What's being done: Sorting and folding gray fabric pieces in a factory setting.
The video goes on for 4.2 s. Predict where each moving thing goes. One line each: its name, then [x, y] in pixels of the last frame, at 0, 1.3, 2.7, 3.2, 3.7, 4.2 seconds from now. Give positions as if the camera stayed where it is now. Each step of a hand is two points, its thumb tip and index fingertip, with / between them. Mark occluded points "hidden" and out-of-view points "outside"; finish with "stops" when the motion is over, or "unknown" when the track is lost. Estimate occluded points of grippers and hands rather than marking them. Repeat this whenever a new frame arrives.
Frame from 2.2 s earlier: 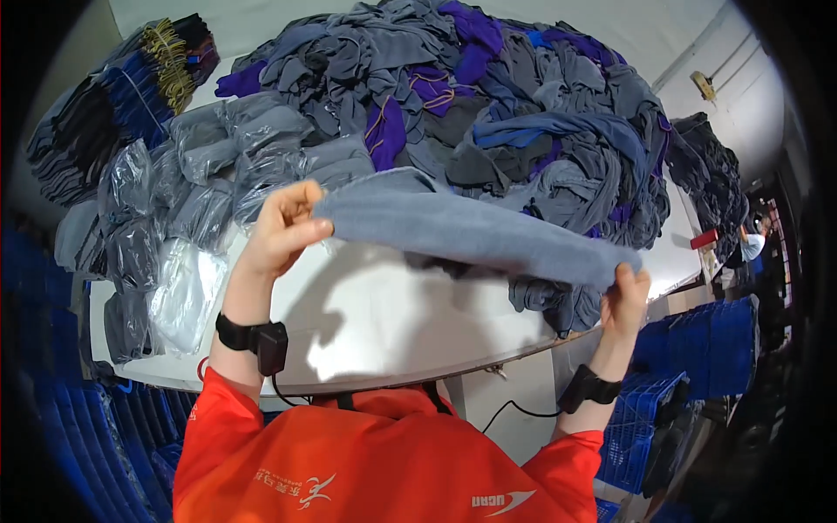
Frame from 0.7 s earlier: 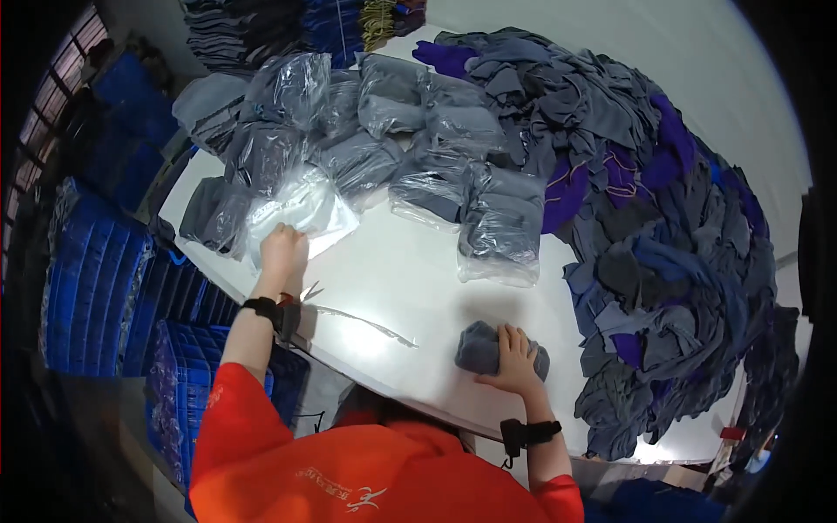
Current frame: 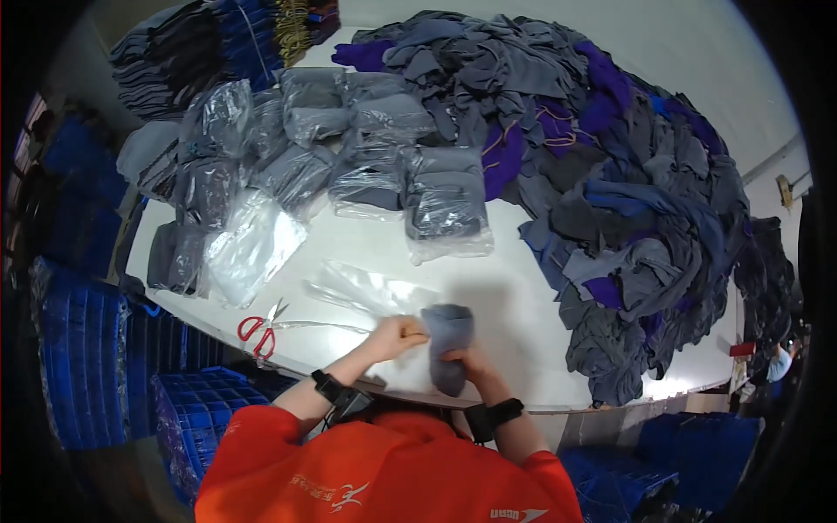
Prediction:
gray cloth: [449, 345] [405, 248] stops
clear plastic bag: [373, 301] [411, 261] stops
gray cloth: hidden [602, 285] [503, 384] [586, 307] [509, 331] [504, 321]
left hand: [424, 337]/[415, 336] [359, 289]/[358, 255] [456, 319]/[464, 314] [474, 231]/[472, 224] [441, 305]/[436, 300] [476, 341]/[479, 321]
right hand: [444, 358]/[443, 332] [598, 270]/[601, 267] [554, 416]/[563, 395] [664, 379]/[665, 377] [550, 400]/[552, 399] [482, 356]/[500, 338]

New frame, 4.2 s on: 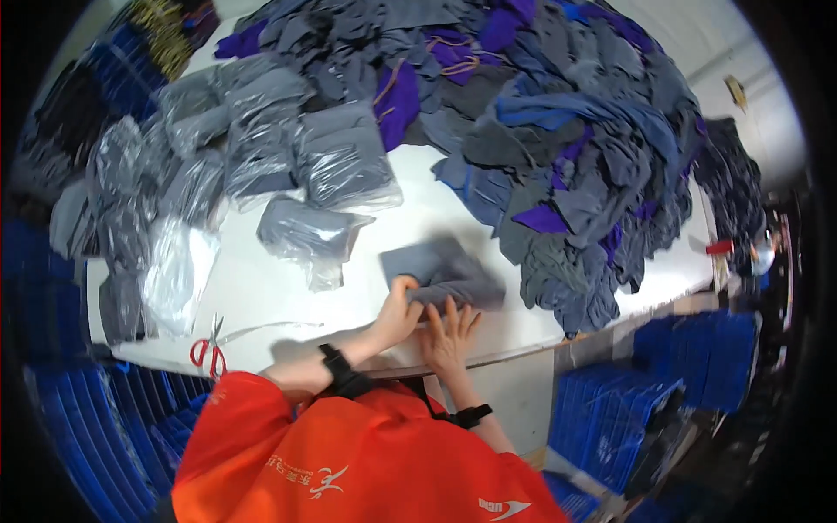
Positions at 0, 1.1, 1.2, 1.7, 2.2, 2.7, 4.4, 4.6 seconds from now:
gray cloth: [305, 229] [305, 229] [329, 262] [326, 254] [325, 260] [369, 226] [322, 216] [322, 216]
clear plastic bag: [310, 239] [326, 279] [327, 276] [326, 274] [327, 280] [382, 255] [325, 244] [325, 244]
gray cloth: [442, 275] [362, 303] [311, 371] [361, 325] [344, 346] [383, 264] [324, 256] [324, 256]
gray cloth with dark edging: hidden hidden hidden hidden hidden hidden [557, 403] [475, 265]
left hand: [417, 304]/[415, 281] [330, 334]/[328, 317] [325, 327]/[323, 318] [315, 325]/[315, 312] [309, 317]/[313, 310] [359, 310]/[360, 292] [481, 394]/[517, 373] [395, 237]/[452, 236]
right hand: [429, 317]/[442, 294] [400, 319]/[396, 278] [372, 358]/[352, 321] [377, 298]/[366, 288] [343, 317]/[338, 302] [362, 253]/[370, 239] [710, 435]/[717, 440] [599, 302]/[556, 289]

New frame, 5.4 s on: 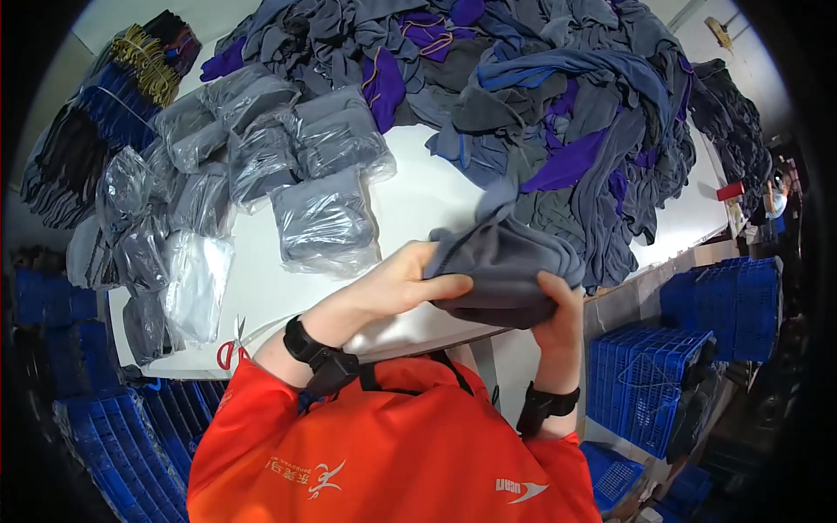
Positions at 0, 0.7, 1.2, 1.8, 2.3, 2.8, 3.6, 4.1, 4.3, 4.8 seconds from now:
gray cloth with dark edging: [504, 261] [492, 306] [497, 302] [490, 316] [432, 296] [401, 347] [346, 433] [389, 377] [334, 378] [384, 337]
left hand: [468, 291]/[477, 274] [336, 310]/[422, 281] [341, 253]/[377, 219] [373, 201]/[390, 177] [261, 306]/[223, 246] [184, 407]/[178, 379] [184, 399]/[178, 398] [189, 406]/[259, 351] [90, 364]/[141, 285] [291, 356]/[308, 277]
right hand: [547, 280]/[543, 247] [586, 343]/[579, 289] [684, 327]/[677, 299] [618, 302]/[609, 301] [691, 343]/[704, 324] [693, 310]/[699, 283] [376, 374]/[443, 369] [459, 264]/[477, 262] [531, 234]/[528, 235] [578, 376]/[588, 370]

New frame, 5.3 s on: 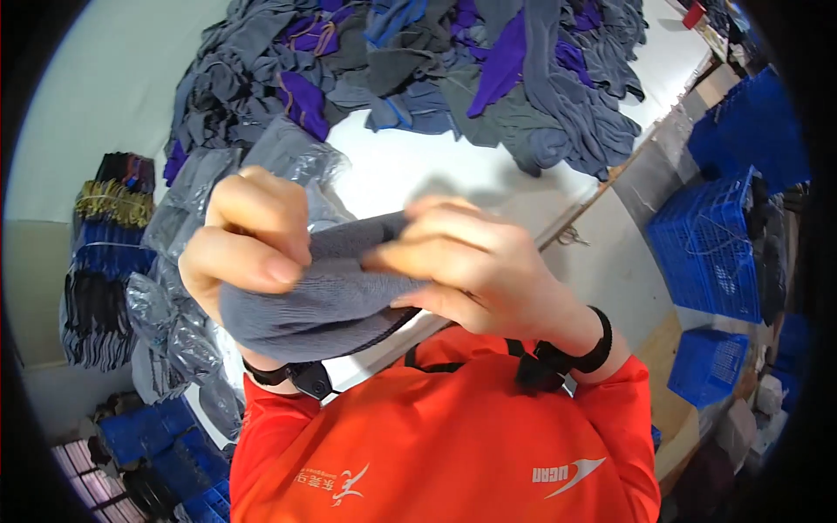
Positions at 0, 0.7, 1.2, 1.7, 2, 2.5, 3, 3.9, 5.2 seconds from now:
gray cloth: [290, 227] [290, 227] [290, 227] [290, 227] [290, 227] [290, 227] [290, 227] [290, 227] [286, 256]
clear plastic bag: [324, 209] [324, 209] [324, 209] [324, 209] [324, 209] [324, 209] [324, 209] [324, 209] [325, 259]
gray cloth: [311, 253] [311, 253] [311, 253] [311, 253] [311, 253] [311, 253] [311, 253] [311, 253] [320, 268]
gray cloth with dark edging: [327, 290] [298, 256] [315, 308] [319, 227] [366, 241] [457, 255] [407, 147] [412, 187] [388, 297]
left hand: [305, 312]/[300, 283] [215, 238]/[263, 173] [240, 355]/[258, 281] [221, 373]/[205, 260] [284, 339]/[239, 213] [342, 314]/[328, 253] [262, 205]/[258, 180] [451, 220]/[440, 207] [362, 307]/[353, 294]
right hand: [417, 288]/[401, 251] [281, 171]/[301, 189] [444, 325]/[413, 284] [498, 328]/[436, 263] [650, 229]/[581, 174] [722, 243]/[694, 204] [679, 109]/[660, 107] [461, 231]/[462, 188] [376, 268]/[370, 273]

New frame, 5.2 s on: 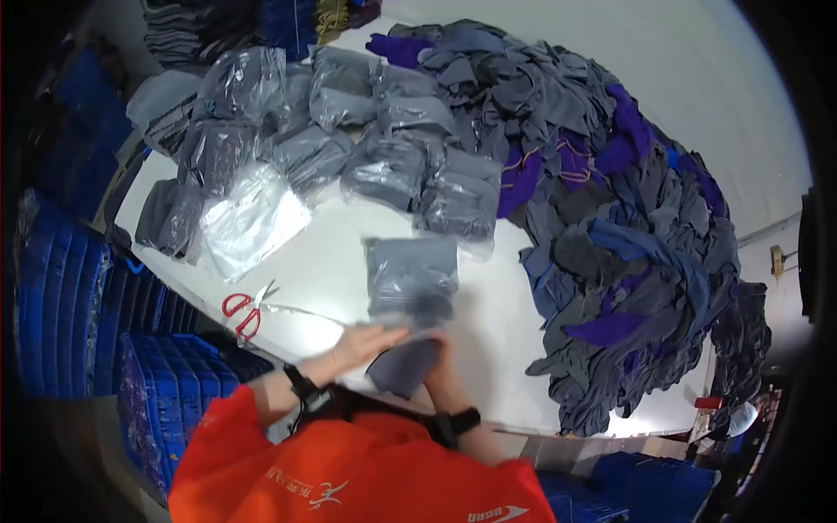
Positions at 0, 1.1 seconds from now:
clear plastic bag: [411, 284] [460, 200]
left hand: [388, 340]/[402, 331] [452, 180]/[466, 171]
right hand: [430, 335]/[415, 327] [601, 368]/[607, 373]

